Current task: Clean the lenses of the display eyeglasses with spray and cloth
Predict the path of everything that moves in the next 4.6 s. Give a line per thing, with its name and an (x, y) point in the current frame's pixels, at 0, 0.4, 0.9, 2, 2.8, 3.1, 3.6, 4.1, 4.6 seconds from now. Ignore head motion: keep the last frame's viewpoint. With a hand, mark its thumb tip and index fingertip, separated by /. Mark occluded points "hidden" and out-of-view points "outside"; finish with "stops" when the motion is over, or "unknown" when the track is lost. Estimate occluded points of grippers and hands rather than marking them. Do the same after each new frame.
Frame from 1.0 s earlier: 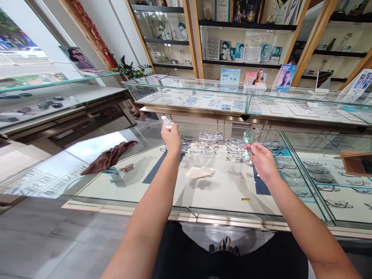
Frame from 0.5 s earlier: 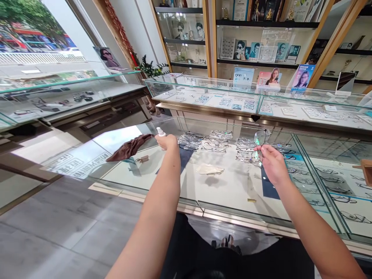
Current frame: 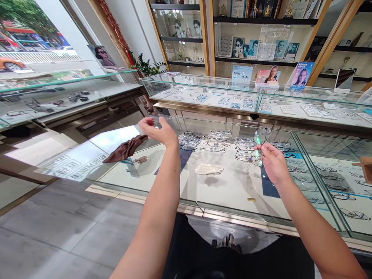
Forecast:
cream cleaning cloth: (209, 169) (209, 169) (209, 170) (242, 160) (245, 166) (246, 163) (249, 167) (247, 164) (251, 161)
left hand: (163, 120)/(158, 120) (223, 156)/(215, 154) (222, 174)/(215, 167) (244, 152)/(246, 153) (252, 154)/(243, 158) (254, 159)/(245, 156) (257, 167)/(252, 169) (257, 164)/(252, 164) (255, 154)/(249, 163)
right hand: (261, 147)/(260, 148) (261, 148)/(259, 151) (260, 147)/(258, 150) (258, 148)/(256, 151) (254, 152)/(252, 155) (255, 152)/(254, 155) (254, 153)/(254, 155) (253, 153)/(253, 157) (256, 149)/(255, 153)

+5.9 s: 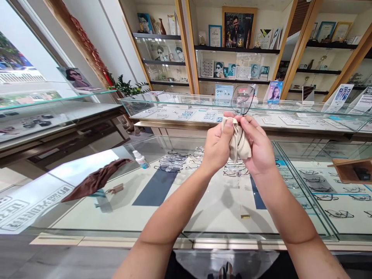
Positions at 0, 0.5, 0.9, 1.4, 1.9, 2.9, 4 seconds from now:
cream cleaning cloth: (237, 139) (225, 130) (224, 122) (222, 122) (224, 128) stops
thin dark-rimmed eyeglasses: (242, 111) (241, 119) (235, 123) (230, 124) (231, 126) (232, 127) (233, 128)
left hand: (237, 116)/(235, 135) (221, 107)/(222, 132) (233, 116)/(228, 128) (236, 118)/(227, 123) (223, 113)/(225, 125) (235, 125)/(229, 120) (223, 111)/(225, 120)
right hand: (239, 116)/(238, 123) (242, 120)/(242, 125) (231, 128)/(233, 133) (224, 135)/(223, 138) (230, 132)/(232, 134) (230, 132)/(230, 137) (230, 130)/(230, 132)

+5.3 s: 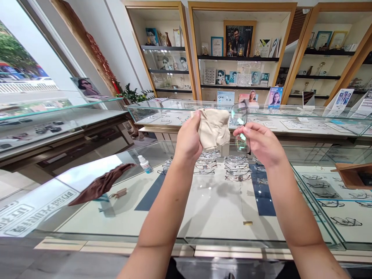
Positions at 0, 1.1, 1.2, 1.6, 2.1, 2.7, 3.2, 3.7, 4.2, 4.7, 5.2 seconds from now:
cream cleaning cloth: (213, 129) (204, 129) (203, 130) (202, 131) (210, 141) (214, 144) (214, 138) (213, 136) (213, 137) (215, 132) (213, 139)
thin dark-rimmed eyeglasses: (241, 127) (252, 125) (250, 127) (248, 136) (249, 145) (248, 149) (242, 133) (232, 130) (234, 127) (247, 143) (246, 148)
left hand: (201, 107)/(210, 109) (223, 126)/(212, 135) (224, 127)/(213, 134) (227, 127)/(221, 134) (236, 156)/(223, 131) (242, 161)/(235, 132) (207, 110)/(216, 112) (200, 109)/(217, 109) (204, 109)/(214, 105) (242, 156)/(235, 112) (242, 156)/(236, 133)
right hand: (239, 129)/(240, 134) (252, 127)/(254, 133) (252, 130)/(256, 136) (250, 139)/(255, 146) (250, 148)/(258, 154) (251, 150)/(258, 156) (236, 139)/(242, 146) (226, 145)/(223, 146) (230, 139)/(230, 144) (248, 142)/(255, 149) (257, 127)/(251, 145)

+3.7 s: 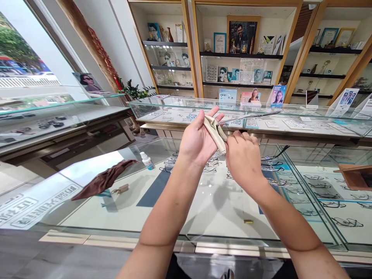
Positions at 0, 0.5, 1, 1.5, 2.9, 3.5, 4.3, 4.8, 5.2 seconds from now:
cream cleaning cloth: (216, 134) (216, 135) (219, 130) (217, 137) (200, 126) (202, 128) stops
thin dark-rimmed eyeglasses: (235, 128) (238, 125) (251, 141) (250, 146) (239, 115) stops
left hand: (203, 106)/(220, 107) (207, 106)/(218, 103) (246, 155)/(240, 109) (246, 155)/(240, 131) (226, 124)/(207, 95) (230, 122)/(212, 98) (230, 122)/(211, 99) (230, 122)/(211, 100) (233, 123)/(214, 102)
right hand: (229, 143)/(226, 144) (233, 137)/(233, 143) (252, 140)/(259, 148) (262, 126)/(255, 143) (256, 123)/(263, 102) (260, 121)/(266, 105) (260, 123)/(266, 106) (258, 123)/(264, 107) (258, 124)/(262, 107)

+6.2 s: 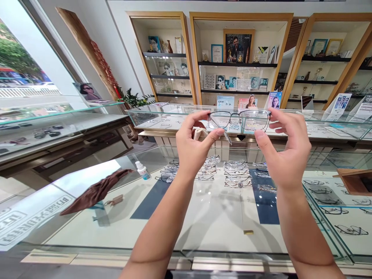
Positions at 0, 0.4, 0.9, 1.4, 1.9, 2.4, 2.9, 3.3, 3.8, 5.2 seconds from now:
cream cleaning cloth: (200, 134) (203, 135) (203, 136) (202, 141) (202, 141) (203, 140) (205, 142) (207, 142) (203, 142) (213, 154)
thin dark-rimmed eyeglasses: (238, 120) (235, 122) (233, 122) (234, 124) (234, 123) (234, 123) (236, 124) (237, 125) (239, 127) (266, 134)
left hand: (224, 128)/(211, 113) (227, 131)/(213, 112) (227, 130)/(207, 109) (231, 133)/(199, 111) (229, 135)/(199, 110) (228, 135)/(199, 109) (231, 136)/(204, 111) (233, 137)/(206, 111) (231, 137)/(203, 111) (231, 162)/(224, 151)
right hand: (258, 130)/(263, 107) (253, 137)/(260, 108) (251, 140)/(262, 111) (265, 125)/(262, 111) (270, 123)/(263, 114) (272, 123)/(265, 116) (272, 121)/(267, 120) (272, 120)/(268, 120) (270, 121)/(264, 124) (262, 142)/(266, 139)

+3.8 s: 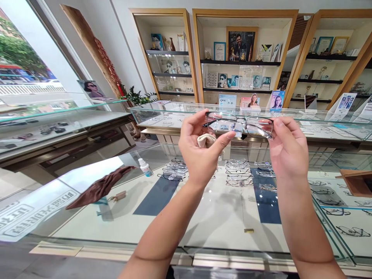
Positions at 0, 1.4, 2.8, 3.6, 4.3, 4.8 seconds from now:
cream cleaning cloth: (206, 140) (215, 152) (220, 165) (220, 159) (218, 149) (211, 155)
thin dark-rimmed eyeglasses: (243, 126) (270, 132) (269, 181) (271, 183) (271, 183) hidden
black-framed eyeglasses: hidden hidden (268, 165) (268, 166) (261, 161) (242, 132)
left hand: (234, 136)/(207, 109) (233, 161)/(226, 150) (235, 175)/(227, 167) (225, 168)/(222, 169) (231, 157)/(226, 161) (225, 148)/(223, 153)
right hand: (274, 120)/(268, 123) (264, 141)/(269, 138) (279, 183)/(277, 184) (277, 174)/(270, 178) (263, 161)/(258, 160) (245, 135)/(238, 130)

